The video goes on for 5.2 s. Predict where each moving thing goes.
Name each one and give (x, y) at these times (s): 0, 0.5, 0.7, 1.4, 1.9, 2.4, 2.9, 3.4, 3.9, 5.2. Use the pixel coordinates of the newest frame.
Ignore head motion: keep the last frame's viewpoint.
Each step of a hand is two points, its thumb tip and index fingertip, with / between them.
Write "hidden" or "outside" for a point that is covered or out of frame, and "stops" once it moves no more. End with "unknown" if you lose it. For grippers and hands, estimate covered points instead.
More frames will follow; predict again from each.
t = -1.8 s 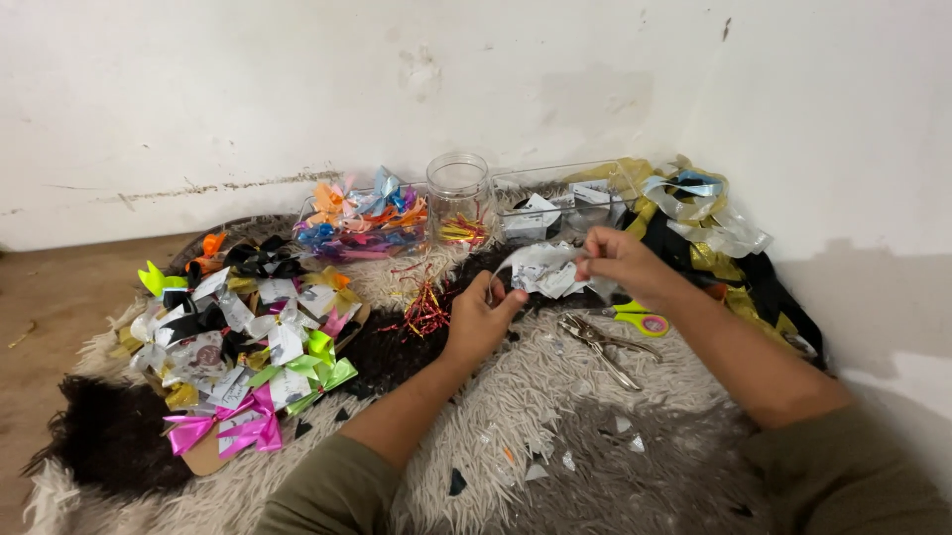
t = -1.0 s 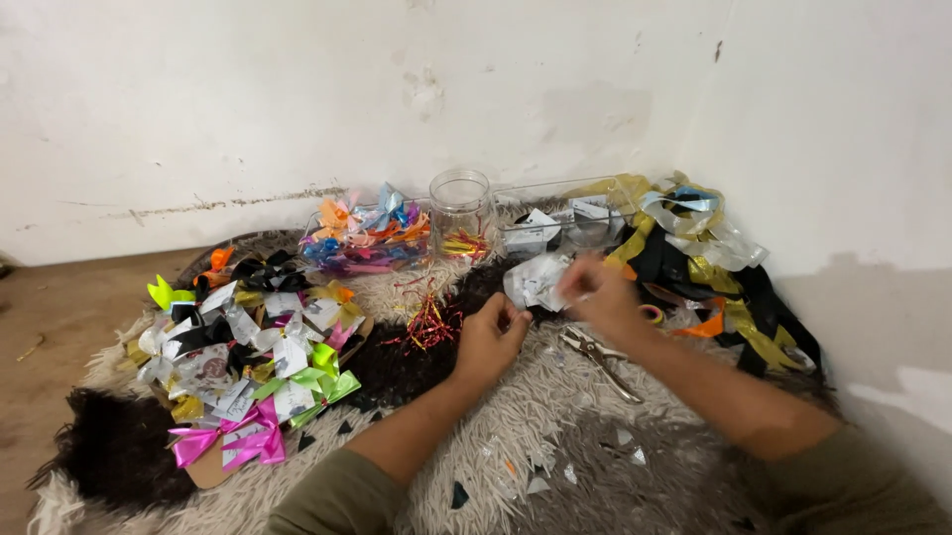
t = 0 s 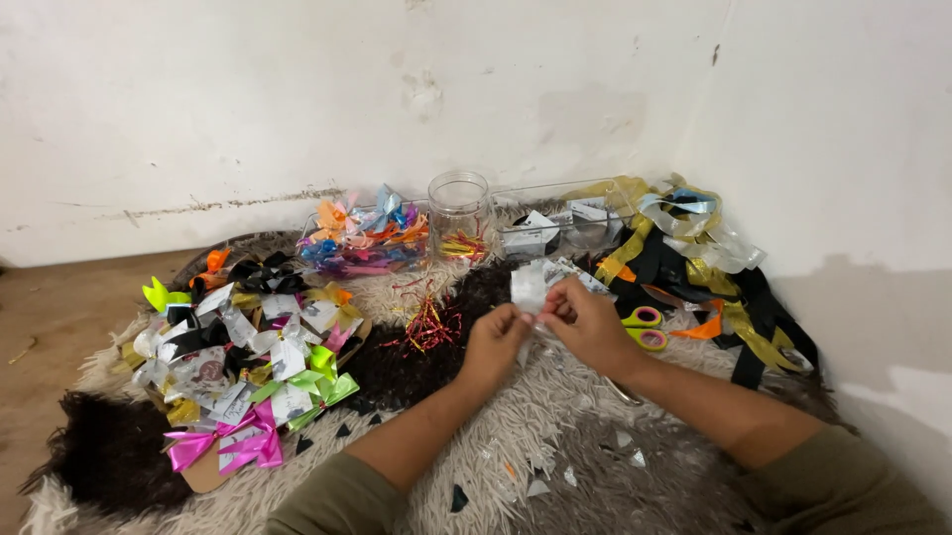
silver-white sheer ribbon: (528, 299) (524, 296) (521, 299) (521, 302) (539, 315) (534, 324) (531, 321) (528, 322) (525, 326) (527, 312)
left hand: (528, 321)/(535, 327) (522, 314)/(526, 311) (525, 319)/(528, 310) (519, 316)/(529, 310) (543, 338)/(547, 333) (534, 330)/(533, 320) (529, 323)/(531, 321) (527, 319)/(528, 324) (529, 321)/(526, 333) (529, 313)/(526, 309)
right hand: (541, 320)/(551, 305) (537, 326)/(537, 315) (538, 333)/(536, 324) (539, 334)/(539, 293) (575, 262)/(551, 257) (545, 307)/(547, 308) (545, 308)/(545, 311) (542, 315)/(539, 316) (541, 320)/(536, 322) (540, 298)/(535, 297)

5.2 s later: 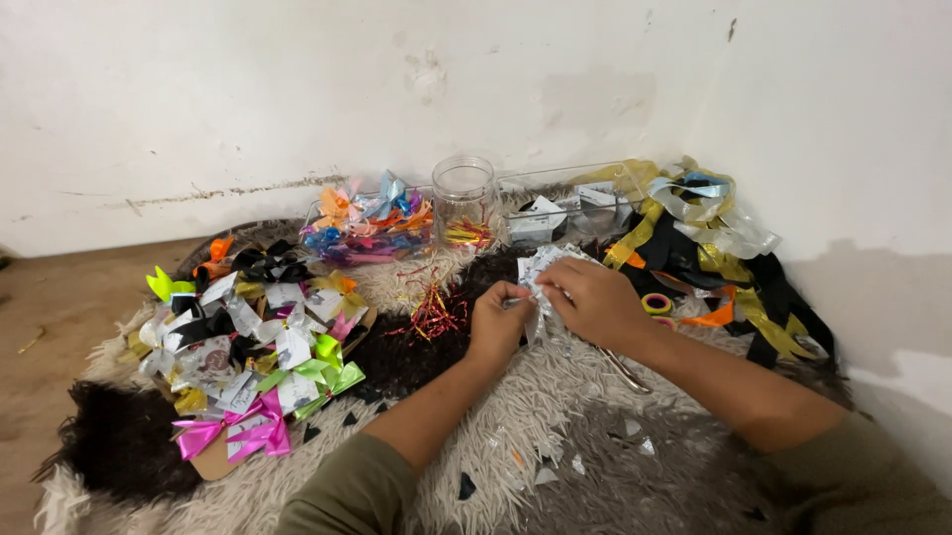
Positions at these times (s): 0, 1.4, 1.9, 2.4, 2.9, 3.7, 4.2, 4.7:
silver-white sheer ribbon: (534, 300) (552, 312) (547, 315) (545, 313) (545, 313) (546, 309) (492, 279) (494, 278)
red twist tie: hidden hidden hidden hidden hidden (429, 284) (498, 253) (504, 286)
left hand: (535, 302)/(532, 298) (519, 297)/(516, 285) (513, 285)/(510, 275) (447, 369)/(445, 359) (441, 380)/(440, 372) (501, 283)/(498, 281) (488, 278)/(484, 276) (488, 278)/(481, 274)
right hand: (547, 286)/(542, 286) (455, 301)/(456, 309) (449, 317)/(470, 337) (438, 338)/(454, 335) (445, 323)/(460, 332) (434, 285)/(426, 281) (503, 261)/(499, 256) (506, 295)/(504, 295)

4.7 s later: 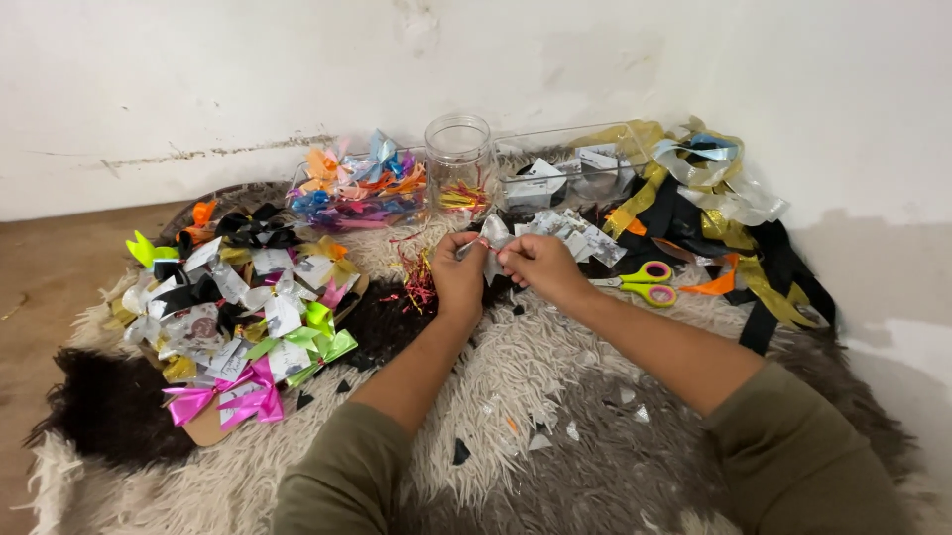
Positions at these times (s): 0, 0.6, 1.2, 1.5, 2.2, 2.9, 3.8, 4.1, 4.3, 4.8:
silver-white sheer ribbon: (492, 241) (495, 239) (499, 243) (499, 241) (497, 243) (509, 249) (516, 255) (517, 257) (517, 252) (531, 270)
red twist tie: (503, 250) (497, 242) (496, 248) (494, 244) (489, 243) (500, 247) (509, 255) (510, 257) (507, 254) (522, 260)
left hand: (485, 241)/(479, 237) (493, 242)/(473, 231) (495, 245)/(489, 241) (492, 248)/(491, 230) (488, 243)/(489, 232) (500, 252)/(503, 240) (510, 260)/(512, 251) (510, 260)/(513, 251) (505, 256)/(510, 248) (523, 267)/(525, 258)
right hand: (504, 258)/(502, 259) (508, 251)/(506, 254) (509, 253)/(506, 255) (510, 257)/(505, 259) (506, 260)/(503, 257) (512, 257)/(516, 249) (517, 268)/(520, 252) (527, 273)/(522, 256) (532, 260)/(539, 261) (529, 247)/(525, 250)

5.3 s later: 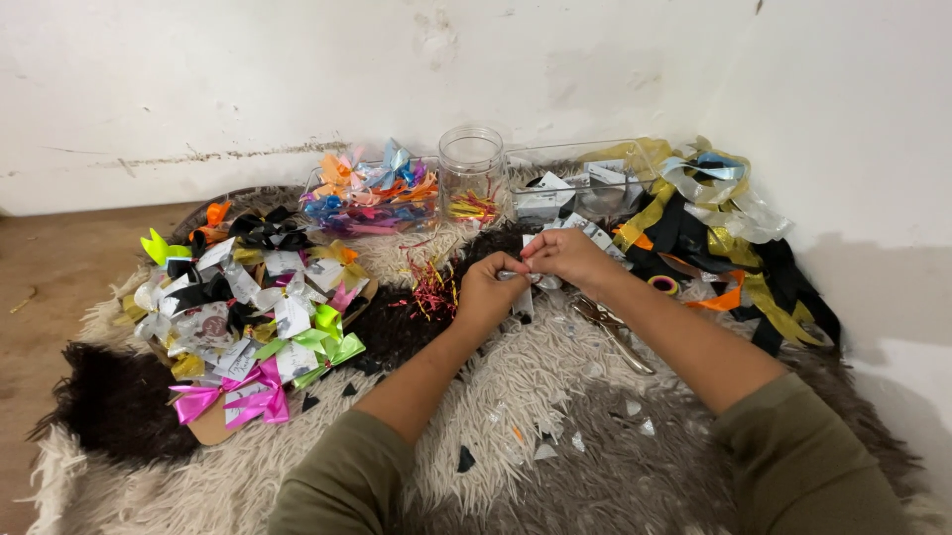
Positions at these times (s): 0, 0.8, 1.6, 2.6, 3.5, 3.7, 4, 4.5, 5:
silver-white sheer ribbon: (530, 282) (522, 277) (514, 280) (534, 281) (524, 279) (519, 275) (512, 266) (508, 263) (503, 258)
left hand: (525, 282)/(525, 273) (520, 274)/(519, 266) (519, 273)/(516, 268) (529, 276)/(533, 273) (519, 269)/(522, 269) (519, 271)/(522, 264) (520, 266)/(518, 260) (515, 261)/(512, 260) (510, 255)/(506, 251)

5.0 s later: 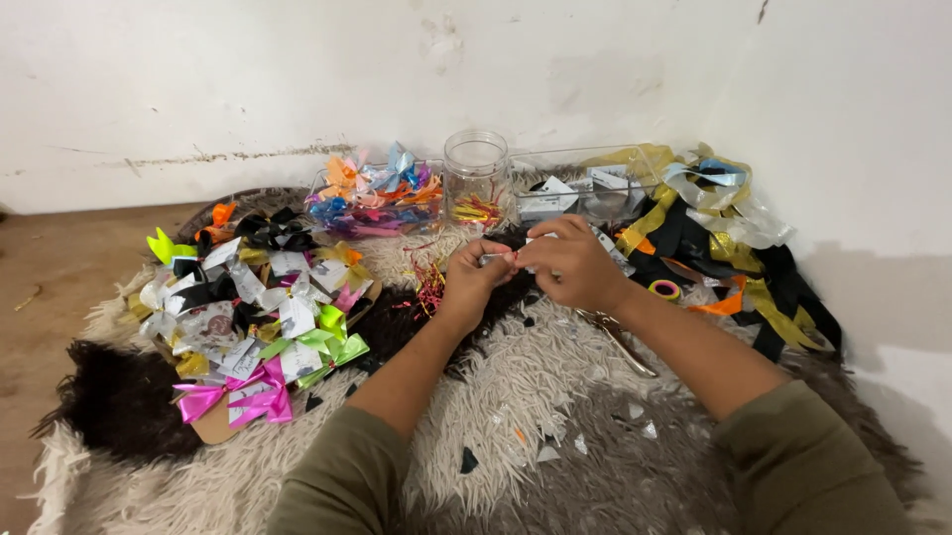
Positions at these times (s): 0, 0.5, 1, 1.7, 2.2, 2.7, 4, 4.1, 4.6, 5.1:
left hand: (512, 256)/(508, 252) (515, 261)/(513, 249) (515, 266)/(517, 259) (522, 273)/(518, 252) (517, 269)/(518, 255) (518, 266)/(514, 255) (526, 268)/(524, 261) (522, 269)/(524, 265) (522, 274)/(516, 264) (517, 273)/(508, 267)
right hand: (536, 256)/(521, 268) (530, 265)/(524, 256) (527, 266)/(525, 261) (527, 259)/(526, 251) (525, 257)/(527, 256) (523, 249)/(525, 246) (524, 255)/(525, 254) stops

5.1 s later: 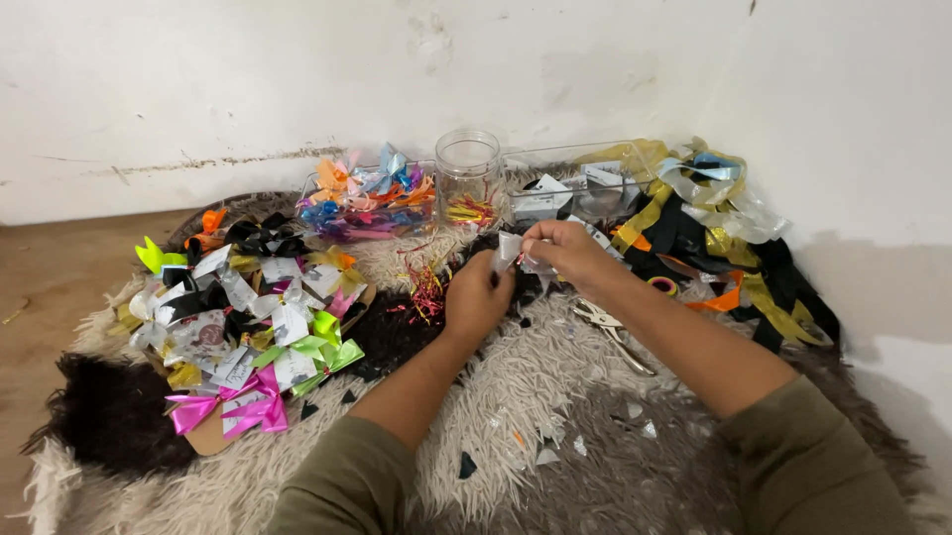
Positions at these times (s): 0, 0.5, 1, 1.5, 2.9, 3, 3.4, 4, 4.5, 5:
silver-white sheer ribbon: (516, 253) (539, 222) (568, 210) (567, 194) (529, 222) (527, 225) stops
red twist tie: (522, 256) (546, 223) (577, 213) (581, 195) (540, 216) (539, 217) (541, 220) stops
small white printed paper tag: hidden hidden hidden (530, 243) (513, 230) (510, 231) stops
left hand: (511, 273)/(501, 267) (527, 281)/(531, 271) (577, 259)/(564, 238) (543, 242)/(541, 245) (535, 229)/(524, 228) stops
right hand: (524, 248)/(520, 255) (549, 217)/(546, 220) (583, 213)/(579, 217) (585, 190)/(581, 193) (546, 209)/(542, 210) (545, 213)/(540, 215) (544, 222)/(547, 215) (548, 223)/(549, 218) stops

